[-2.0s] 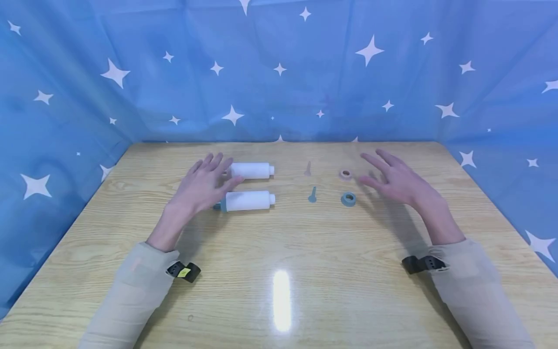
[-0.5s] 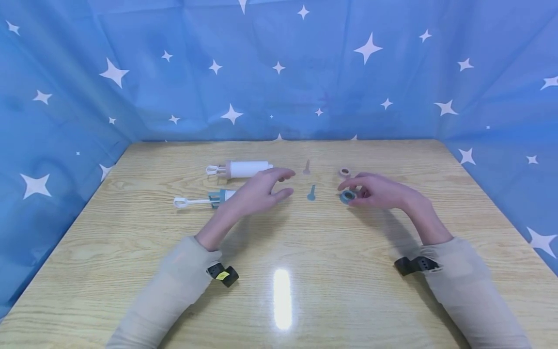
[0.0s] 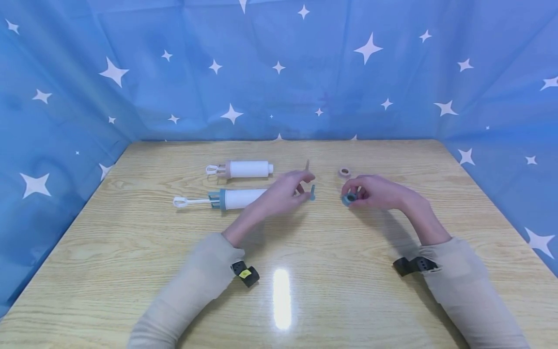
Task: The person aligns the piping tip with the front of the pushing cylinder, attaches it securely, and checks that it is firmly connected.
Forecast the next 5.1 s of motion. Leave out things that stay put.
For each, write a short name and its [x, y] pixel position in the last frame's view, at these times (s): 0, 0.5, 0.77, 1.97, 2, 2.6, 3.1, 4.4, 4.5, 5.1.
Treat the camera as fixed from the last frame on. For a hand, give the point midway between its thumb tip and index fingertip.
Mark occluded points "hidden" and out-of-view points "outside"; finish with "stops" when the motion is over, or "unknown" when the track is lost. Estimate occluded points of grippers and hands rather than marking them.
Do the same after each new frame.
teal piping tip: [312, 193] [312, 191] [312, 192] [312, 190] [312, 190] [302, 191] [304, 190] [320, 192] [321, 190] [324, 195]
teal coupler ring: [349, 199] [349, 200] [349, 201] [334, 183] [334, 183] [325, 185] [320, 188] [313, 191] stops
left hand: [320, 186] [327, 190] [324, 194] [319, 197] [318, 197] [308, 196] [312, 195] stops
right hand: [354, 202] [354, 203] [354, 203] [342, 184] [342, 184] [334, 188] [329, 191] [324, 192] stops

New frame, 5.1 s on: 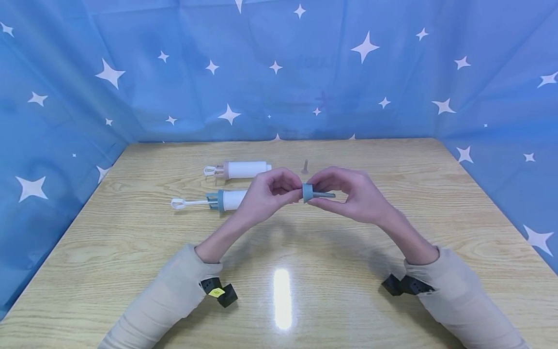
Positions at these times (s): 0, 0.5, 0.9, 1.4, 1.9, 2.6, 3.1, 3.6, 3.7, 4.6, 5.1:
white piping syringe with teal end cap: [233, 200] [233, 200] [233, 200] [233, 200] [233, 200] [233, 200] [241, 200] [250, 191] [253, 189] [264, 188] [266, 188]
left hand: [309, 191] [308, 191] [308, 190] [303, 187] [286, 186] [264, 195] [257, 201] [266, 193] [269, 191] [288, 194] [291, 195]

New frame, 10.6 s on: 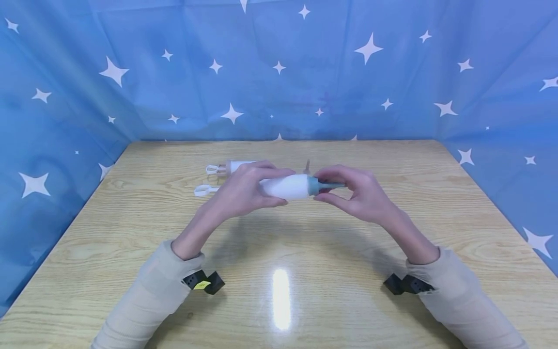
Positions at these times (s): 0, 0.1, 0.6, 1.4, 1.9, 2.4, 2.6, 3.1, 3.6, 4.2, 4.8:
white piping syringe with teal end cap: [278, 187] [278, 187] [278, 187] [280, 190] [284, 191] [284, 192] [283, 193] [276, 198] [279, 209] stops
teal piping tip: [330, 186] [330, 186] [331, 185] [332, 187] [334, 188] [332, 185] [330, 185] [319, 194] [319, 209] [319, 208] [321, 204]
teal coupler ring: [313, 186] [314, 185] [314, 186] [316, 186] [318, 187] [318, 185] [316, 186] [309, 195] [310, 208] stops
left hand: [297, 189] [297, 189] [298, 190] [301, 192] [302, 192] [298, 195] [292, 200] [284, 203] [286, 212] [284, 206] [290, 192]
right hand: [322, 190] [324, 189] [323, 189] [321, 190] [324, 190] [325, 189] [324, 190] [329, 196] [331, 210] [332, 212] [350, 183]

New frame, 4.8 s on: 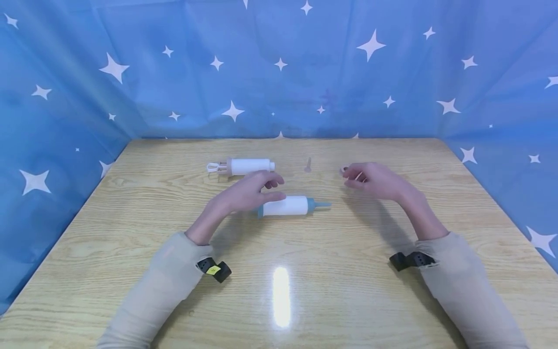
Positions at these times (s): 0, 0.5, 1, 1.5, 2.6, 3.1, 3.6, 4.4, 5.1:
pink piping tip: [309, 166] [309, 166] [309, 166] [309, 167] [301, 169] [307, 175] [318, 172] [322, 178] [324, 178]
pink coupler ring: [345, 171] [346, 172] [349, 181] [349, 182] [323, 171] [314, 175] [315, 174] [311, 179] [312, 178]
left hand: [291, 190] [310, 170] [321, 162] [320, 166] [307, 169] [313, 176] [312, 172] [312, 177] [272, 157]
right hand: [352, 182] [354, 175] [356, 184] [357, 186] [329, 173] [322, 177] [324, 175] [318, 181] [320, 179]

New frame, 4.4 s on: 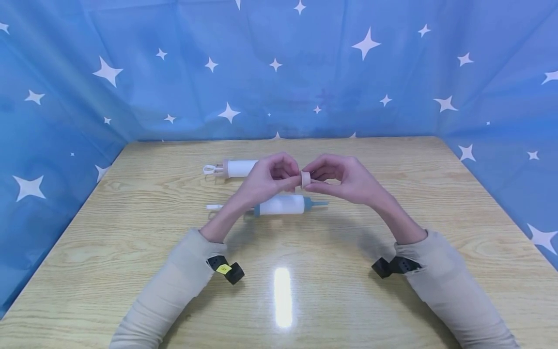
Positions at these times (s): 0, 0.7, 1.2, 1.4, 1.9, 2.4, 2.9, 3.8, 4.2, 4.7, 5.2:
white piping syringe with pink end cap: [240, 169] [240, 169] [243, 170] [243, 171] [246, 167] [257, 166] [266, 173] [270, 172] stops
pink piping tip: [317, 178] [320, 178] [319, 178] [319, 178] [321, 177] [324, 173] [321, 173] [326, 171] [329, 171] [327, 168] [327, 167]
pink coupler ring: [305, 179] [307, 178] [307, 178] [308, 178] [309, 176] [312, 170] [308, 171] [311, 170] stops
left hand: [307, 178] [268, 158] [246, 169] [245, 172] [250, 170] [263, 171] [272, 177] [278, 176] stops
right hand: [313, 181] [315, 179] [315, 179] [315, 179] [317, 179] [320, 171] [317, 173] [320, 171] [321, 170] [321, 170] [322, 165]

